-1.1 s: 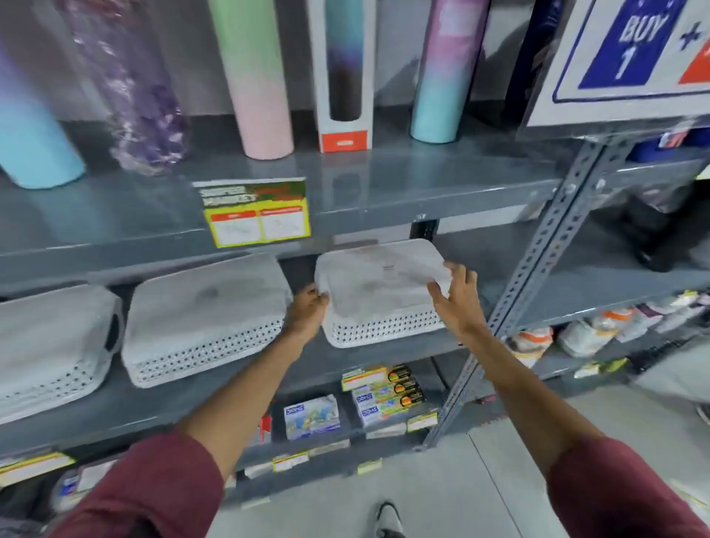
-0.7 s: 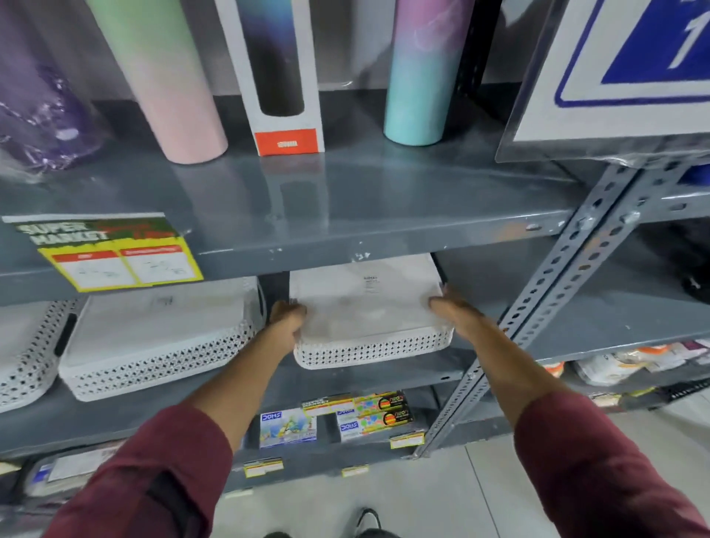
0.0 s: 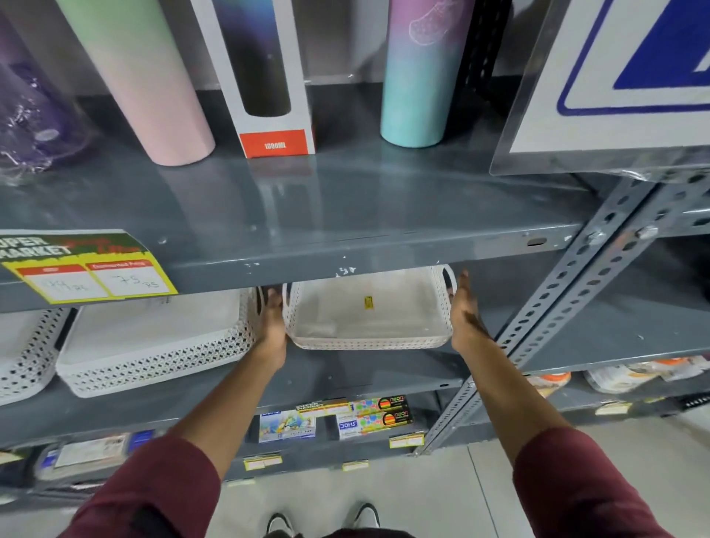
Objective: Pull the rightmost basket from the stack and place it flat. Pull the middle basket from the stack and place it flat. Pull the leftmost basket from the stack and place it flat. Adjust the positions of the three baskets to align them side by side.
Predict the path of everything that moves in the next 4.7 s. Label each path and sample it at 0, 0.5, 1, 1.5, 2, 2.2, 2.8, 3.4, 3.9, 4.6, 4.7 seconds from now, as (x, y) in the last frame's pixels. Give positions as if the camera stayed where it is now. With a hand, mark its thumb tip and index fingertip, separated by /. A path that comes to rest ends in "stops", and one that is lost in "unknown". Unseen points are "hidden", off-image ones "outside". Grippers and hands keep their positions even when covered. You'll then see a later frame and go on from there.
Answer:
white perforated plastic basket: (159, 338) (159, 338) (155, 324) (155, 331) (174, 337) stops
white perforated plastic basket: (24, 353) (24, 353) (24, 353) (24, 353) (24, 353) (24, 353) (8, 342) outside outside stops
left hand: (271, 283)/(287, 295) (155, 282)/(165, 266) (84, 338)/(87, 332) (30, 337)/(70, 334) outside outside outside outside outside (82, 329)/(63, 316) (75, 334)/(63, 325)
right hand: (471, 269)/(458, 288) (285, 275)/(286, 272) (226, 308)/(241, 296) (257, 308)/(242, 314) (116, 302)/(129, 282) (23, 324)/(21, 313) (11, 327)/(32, 314) (45, 308)/(36, 315) (26, 329)/(36, 312) (257, 306)/(297, 285) (257, 303)/(289, 292)

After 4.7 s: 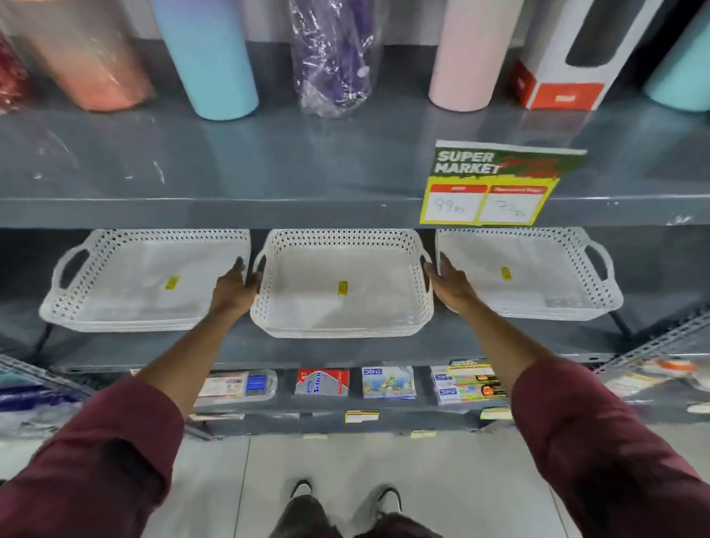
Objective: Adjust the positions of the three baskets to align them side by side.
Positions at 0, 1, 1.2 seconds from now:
left hand: (256, 273)/(238, 265) (256, 252)/(250, 270) (257, 257)/(253, 277)
right hand: (423, 262)/(441, 255) (423, 242)/(435, 258) (423, 249)/(437, 266)

